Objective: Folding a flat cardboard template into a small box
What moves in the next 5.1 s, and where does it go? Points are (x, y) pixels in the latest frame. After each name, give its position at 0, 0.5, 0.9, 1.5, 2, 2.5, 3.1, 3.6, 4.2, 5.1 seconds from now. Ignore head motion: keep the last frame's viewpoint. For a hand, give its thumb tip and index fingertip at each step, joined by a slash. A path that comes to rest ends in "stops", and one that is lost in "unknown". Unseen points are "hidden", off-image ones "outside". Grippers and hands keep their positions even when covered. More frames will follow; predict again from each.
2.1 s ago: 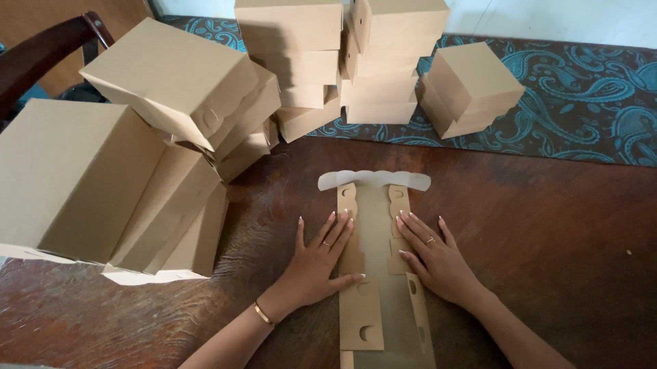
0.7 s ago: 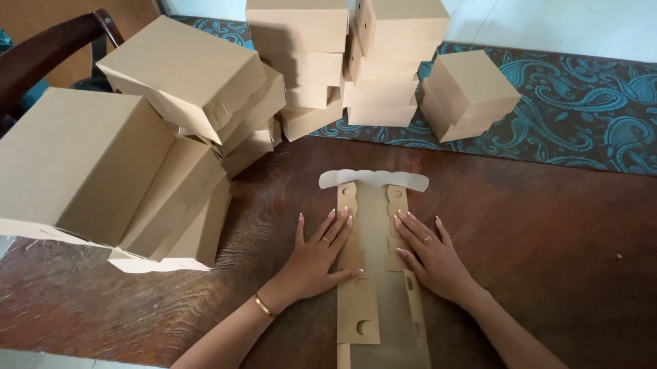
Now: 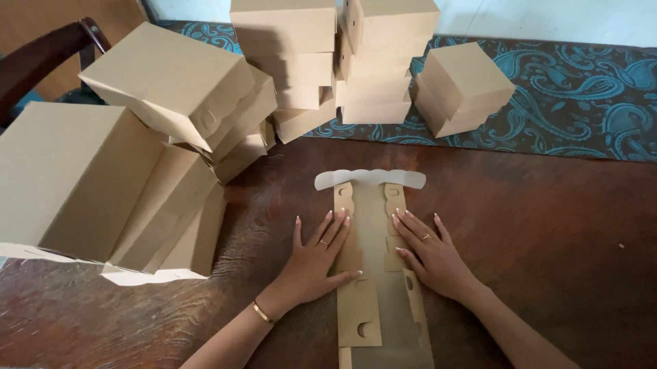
brown cardboard box template: (378, 271) (377, 268) (377, 269) (377, 253) (377, 253) (377, 253) (377, 253) (382, 254) (382, 258) (381, 268)
left hand: (359, 275)/(350, 223) (360, 274)/(348, 218) (362, 274)/(348, 220) (332, 238)/(294, 190) (331, 234)/(297, 189) (331, 235)/(298, 189) (316, 224)/(307, 195) (368, 198)/(340, 164) (365, 209)/(357, 181) (363, 215)/(351, 175)
right hand: (398, 250)/(391, 221) (402, 252)/(394, 220) (401, 252)/(397, 217) (457, 229)/(436, 204) (456, 233)/(442, 200) (444, 236)/(431, 206) (447, 218)/(446, 191) (409, 185)/(407, 164) (385, 197)/(387, 176) (404, 192)/(399, 177)

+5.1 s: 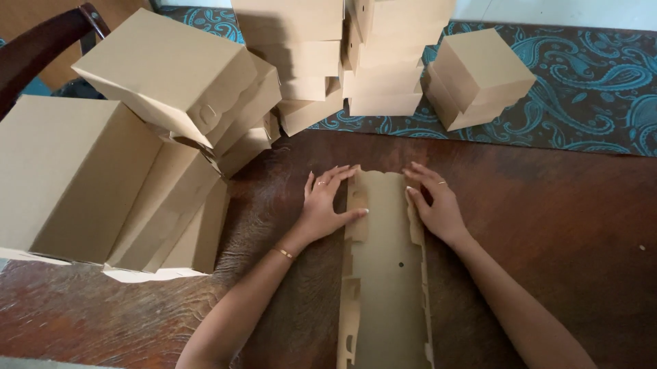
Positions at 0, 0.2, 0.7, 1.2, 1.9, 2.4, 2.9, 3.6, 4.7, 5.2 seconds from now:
brown cardboard box template: (385, 269) (384, 269) (380, 252) (384, 250) (385, 247) (389, 252) (385, 252) (387, 255) (394, 264) (397, 265)
left hand: (367, 213)/(356, 172) (338, 202)/(341, 181) (380, 271)/(347, 206) (353, 339)/(365, 307) (358, 337)/(370, 329) (369, 349)/(374, 331) (361, 319)/(364, 288) (374, 349)/(370, 296) (374, 335)/(366, 297) (367, 295)/(346, 295)
right hand: (411, 189)/(406, 174) (430, 195)/(424, 185) (416, 252)/(422, 231) outside/(405, 320) (431, 340)/(420, 324) (421, 348)/(408, 336) (421, 324)/(408, 301) (407, 347)/(405, 306) (431, 323)/(411, 294) (429, 295)/(431, 285)

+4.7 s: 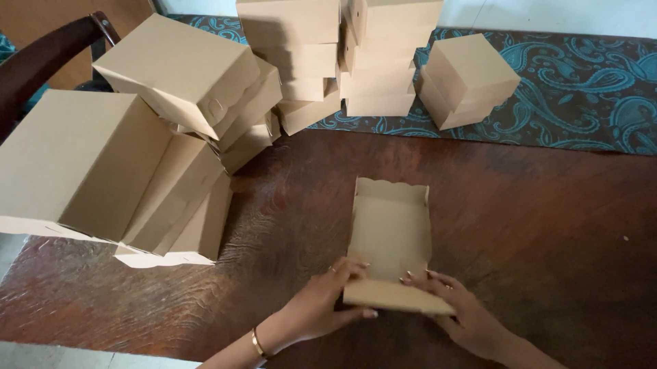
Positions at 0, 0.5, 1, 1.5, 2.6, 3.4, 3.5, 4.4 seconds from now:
brown cardboard box template: (391, 251) (394, 254) (394, 253) (391, 253) (402, 214) (391, 211) (390, 209) (382, 202)
left hand: (372, 316)/(364, 282) (366, 282)/(346, 282) (376, 312)/(353, 237) (365, 295)/(358, 246) (375, 229)/(355, 231) (368, 229)/(349, 193) (368, 228)/(348, 192) (348, 210)/(334, 185)
right hand: (427, 308)/(408, 282) (425, 282)/(427, 274) (432, 272)/(436, 250) (424, 344)/(419, 247) (454, 216)/(443, 240) (405, 222)/(426, 200) (404, 222)/(429, 195) (414, 214)/(421, 203)

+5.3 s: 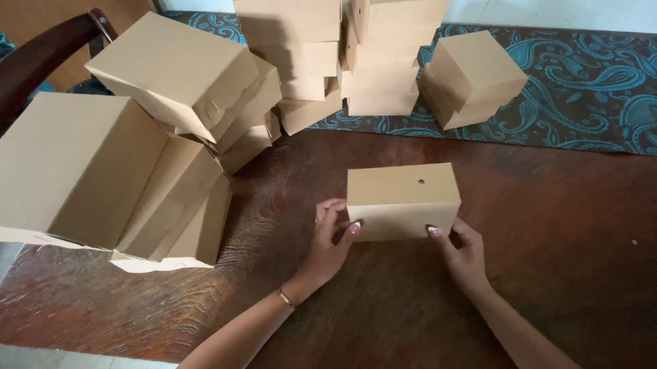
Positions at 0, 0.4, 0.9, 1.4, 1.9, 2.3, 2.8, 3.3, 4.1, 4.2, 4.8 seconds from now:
brown cardboard box template: (401, 203) (394, 199) (377, 193) (359, 207) (389, 159) (378, 172) (387, 178) (386, 179) (408, 158) (413, 157) (373, 168)
left hand: (358, 225)/(354, 207) (367, 228)/(356, 206) (364, 219)/(361, 208) (342, 138)/(379, 160) (381, 114)/(377, 97) (352, 112)/(353, 107) (385, 138)/(385, 109) (393, 140)/(401, 110) (344, 116)/(306, 83) (349, 119)/(317, 90) (320, 113)/(323, 112)
right hand: (430, 228)/(430, 231) (416, 231)/(421, 206) (420, 228)/(421, 217) (405, 153)/(435, 151) (407, 120)/(442, 84) (393, 142)/(396, 147) (423, 121)/(429, 137) (433, 120)/(426, 135) (517, 91)/(522, 79) (525, 89)/(528, 78) (507, 90)/(515, 94)

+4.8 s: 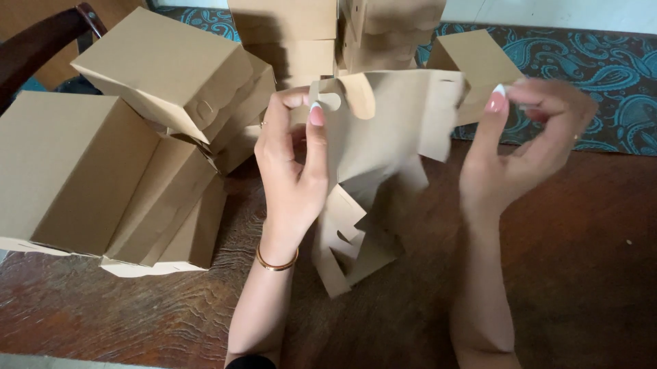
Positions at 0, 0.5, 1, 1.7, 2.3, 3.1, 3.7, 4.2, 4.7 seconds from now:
brown cardboard box template: (370, 169) (374, 179) (378, 184) (377, 184) (374, 179) (388, 169) (454, 122) (428, 137) (452, 111)
left hand: (315, 113)/(318, 111) (354, 126)/(351, 126) (376, 132)/(375, 121) (382, 134)/(360, 110) (386, 136)/(361, 96) (407, 155)/(383, 100) (419, 172)/(409, 118) (436, 206)/(395, 117) (394, 179)/(399, 102)
right hand: (507, 90)/(514, 93) (401, 124)/(401, 118) (394, 131)/(398, 111) (393, 135)/(402, 117) (399, 144)/(396, 122) (412, 130)/(416, 154) (477, 98)/(486, 113) (466, 101)/(465, 103) (502, 92)/(508, 92)

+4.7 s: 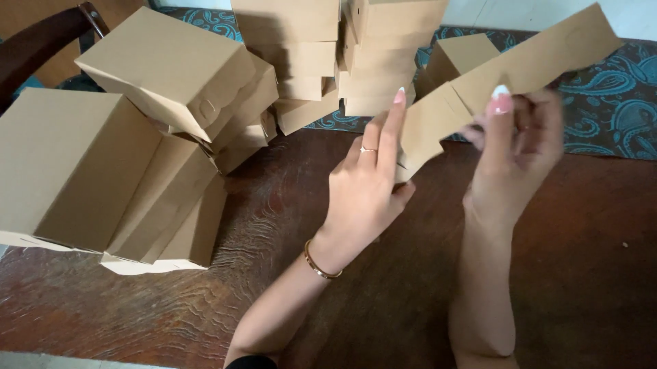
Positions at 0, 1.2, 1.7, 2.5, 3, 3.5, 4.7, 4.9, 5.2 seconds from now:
brown cardboard box template: (452, 113) (414, 133) (414, 138) (421, 139) (420, 140) (428, 145) (406, 130) (387, 115) (388, 119)
left hand: (394, 180)/(400, 103) (375, 129)/(372, 135) (384, 135)/(380, 119) (378, 133)/(390, 146) (383, 133)/(380, 120) (386, 136)/(379, 121) (360, 135)/(345, 83) (322, 114)/(302, 72) (325, 113)/(310, 75)
right hand: (501, 95)/(507, 95) (407, 137)/(405, 115) (388, 146)/(403, 117) (393, 144)/(402, 123) (384, 150)/(408, 115) (389, 147)/(407, 119) (472, 116)/(482, 69) (474, 117)/(552, 56) (431, 129)/(449, 71)

